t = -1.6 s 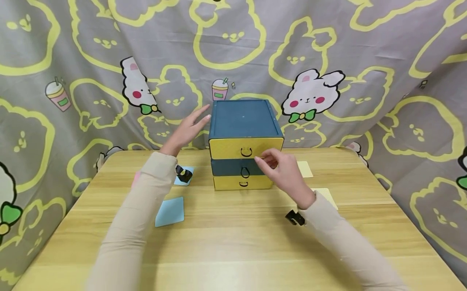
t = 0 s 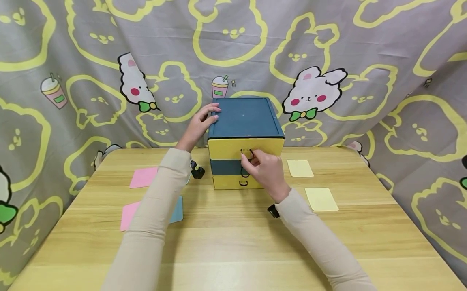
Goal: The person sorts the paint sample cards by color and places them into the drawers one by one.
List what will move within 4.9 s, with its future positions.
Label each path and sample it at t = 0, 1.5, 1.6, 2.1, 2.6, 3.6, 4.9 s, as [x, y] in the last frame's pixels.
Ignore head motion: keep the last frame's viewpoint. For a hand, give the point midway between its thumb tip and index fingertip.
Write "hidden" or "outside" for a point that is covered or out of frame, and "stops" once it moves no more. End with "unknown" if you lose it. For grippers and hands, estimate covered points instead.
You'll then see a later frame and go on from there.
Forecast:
yellow drawer with black loop handle: [246, 149] [248, 179] stops
right hand: [248, 160] [251, 195] [251, 196] [258, 198] [315, 167] [309, 166] [309, 168]

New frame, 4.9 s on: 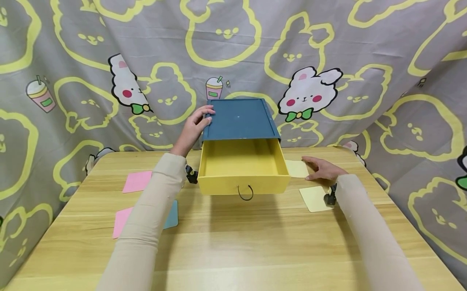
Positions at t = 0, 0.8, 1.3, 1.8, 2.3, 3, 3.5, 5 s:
pale yellow sample card: [296, 168] [296, 167] [299, 164] [304, 160] [306, 150] [293, 138] [260, 151] [253, 167]
right hand: [306, 169] [306, 168] [310, 165] [315, 160] [318, 152] [307, 137] [275, 149] [315, 178]

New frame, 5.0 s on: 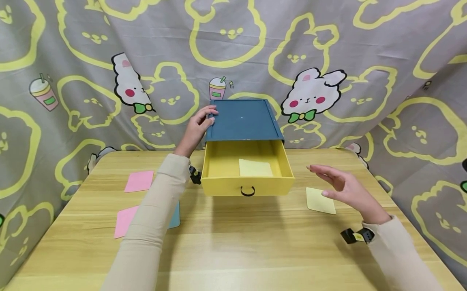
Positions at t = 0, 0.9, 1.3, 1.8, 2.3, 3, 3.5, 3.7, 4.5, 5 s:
pale yellow sample card: [320, 200] [320, 200] [320, 199] [321, 199] [316, 196] [317, 161] [308, 140] [294, 143] [260, 160] [259, 168]
right hand: [318, 180] [334, 197] [334, 200] [332, 201] [327, 198] [331, 164] [325, 142] [310, 143] [276, 152] [284, 157]

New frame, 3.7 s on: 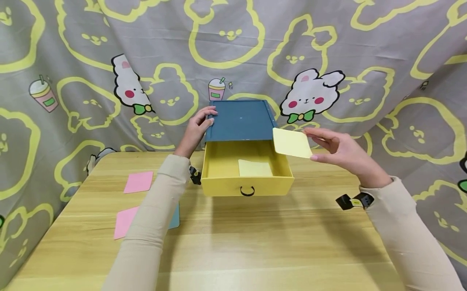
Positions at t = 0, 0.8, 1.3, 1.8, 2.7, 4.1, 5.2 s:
yellow drawer with black loop handle: [247, 186] [247, 186] [247, 186] [247, 186] [248, 185] [243, 152] [244, 151]
pale yellow sample card: [293, 143] [260, 160] [258, 168] [258, 168] [258, 168] hidden hidden
right hand: [309, 143] [275, 152] [283, 157] [254, 206] [248, 202] [243, 162] [267, 154]

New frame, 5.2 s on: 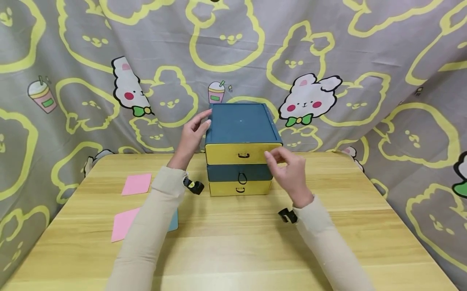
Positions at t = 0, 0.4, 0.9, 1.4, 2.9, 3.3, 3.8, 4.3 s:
left hand: [209, 115] [213, 121] [220, 140] [232, 171] [247, 177] [246, 177] [246, 177] [247, 185]
right hand: [267, 156] [292, 135] [276, 118] [267, 115] unknown

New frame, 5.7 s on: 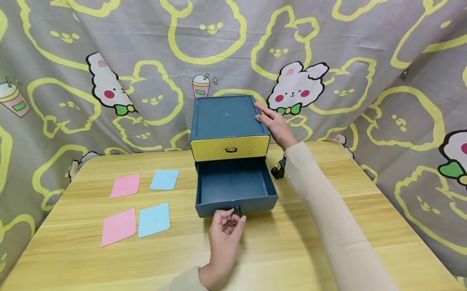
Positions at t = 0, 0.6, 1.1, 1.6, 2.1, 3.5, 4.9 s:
pink sample card: [119, 226] [119, 226] [119, 226] [119, 226] [119, 226] [117, 228] [125, 207]
left hand: [240, 216] [237, 228] [207, 246] [151, 219] [120, 221] [102, 232] [106, 210]

